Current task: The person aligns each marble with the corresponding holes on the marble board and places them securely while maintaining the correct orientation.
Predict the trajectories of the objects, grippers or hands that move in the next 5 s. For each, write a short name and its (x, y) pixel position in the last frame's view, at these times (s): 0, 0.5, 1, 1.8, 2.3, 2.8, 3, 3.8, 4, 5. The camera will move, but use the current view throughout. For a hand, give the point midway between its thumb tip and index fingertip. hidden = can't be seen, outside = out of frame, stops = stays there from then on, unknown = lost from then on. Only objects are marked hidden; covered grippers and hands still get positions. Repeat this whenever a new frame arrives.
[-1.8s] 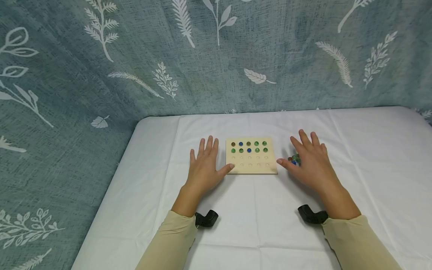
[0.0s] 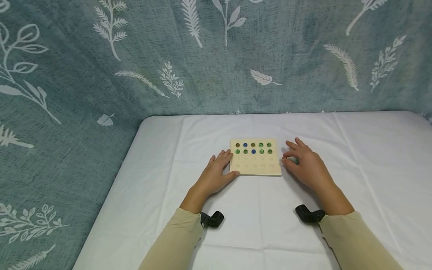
red marble: (282, 159) (243, 160) (237, 159) stops
green marble: hidden (298, 161) (298, 161) (298, 161) (298, 161) (298, 161) (298, 161) (297, 160) (295, 160) (289, 160)
right hand: (285, 159) (248, 158) (241, 159) (241, 158) (268, 148) (297, 152) (298, 156) (297, 156) (296, 156) (292, 158)

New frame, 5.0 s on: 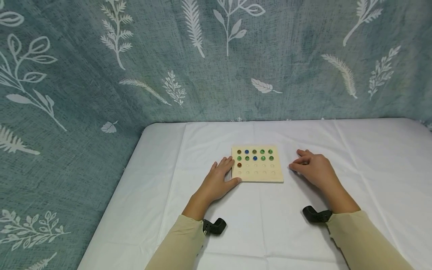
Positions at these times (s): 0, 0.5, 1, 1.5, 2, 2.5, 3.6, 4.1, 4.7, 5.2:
green marble: (290, 167) (279, 161) (251, 165) (247, 166) stops
blue marble: (298, 171) (298, 171) (298, 171) (298, 171) (298, 171) (298, 171) (298, 171) (298, 171) (296, 170) (281, 163)
right hand: (293, 164) (283, 158) (255, 161) (249, 164) (249, 164) (251, 162) (298, 161) (297, 169) (296, 168) (282, 162)

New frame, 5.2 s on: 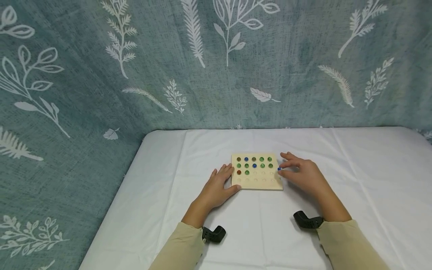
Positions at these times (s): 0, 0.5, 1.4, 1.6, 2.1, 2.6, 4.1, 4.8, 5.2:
blue marble: (279, 170) (260, 170) (256, 172) stops
right hand: (281, 169) (262, 168) unknown

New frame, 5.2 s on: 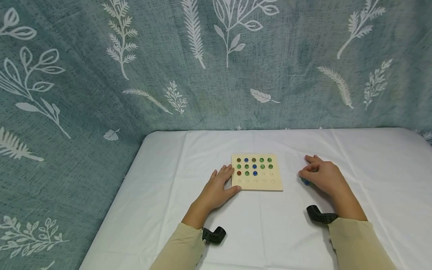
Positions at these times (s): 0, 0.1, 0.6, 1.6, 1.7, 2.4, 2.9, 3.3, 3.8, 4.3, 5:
brown marble: (300, 173) (300, 172) (289, 165) (263, 174) stops
right hand: (301, 170) (301, 169) (291, 165) (267, 172) (266, 172) (266, 173) (279, 165) (299, 165) (302, 173) (302, 177) (301, 178)

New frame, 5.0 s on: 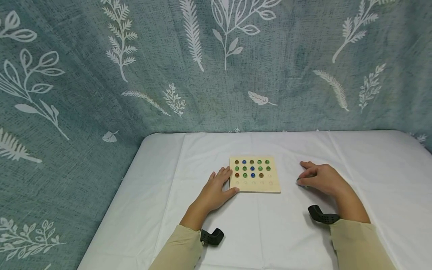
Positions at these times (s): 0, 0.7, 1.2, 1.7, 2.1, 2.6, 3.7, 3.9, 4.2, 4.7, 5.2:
green marble: (298, 181) (284, 170) (271, 174) stops
right hand: (298, 179) (286, 169) (273, 172) (271, 173) (271, 173) (279, 168) (302, 178) stops

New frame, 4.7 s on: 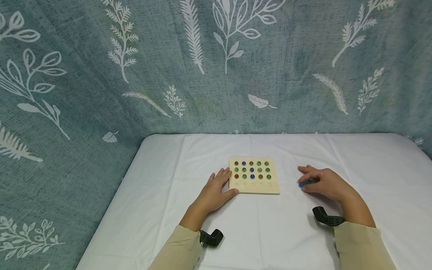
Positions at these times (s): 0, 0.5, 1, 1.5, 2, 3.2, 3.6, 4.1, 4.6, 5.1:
blue marble: (301, 184) (299, 184) (279, 177) (243, 182) (236, 184) stops
right hand: (300, 184) (299, 183) (279, 177) (246, 181) (239, 184) (281, 171) (304, 175) (304, 180) (301, 183) (301, 183)

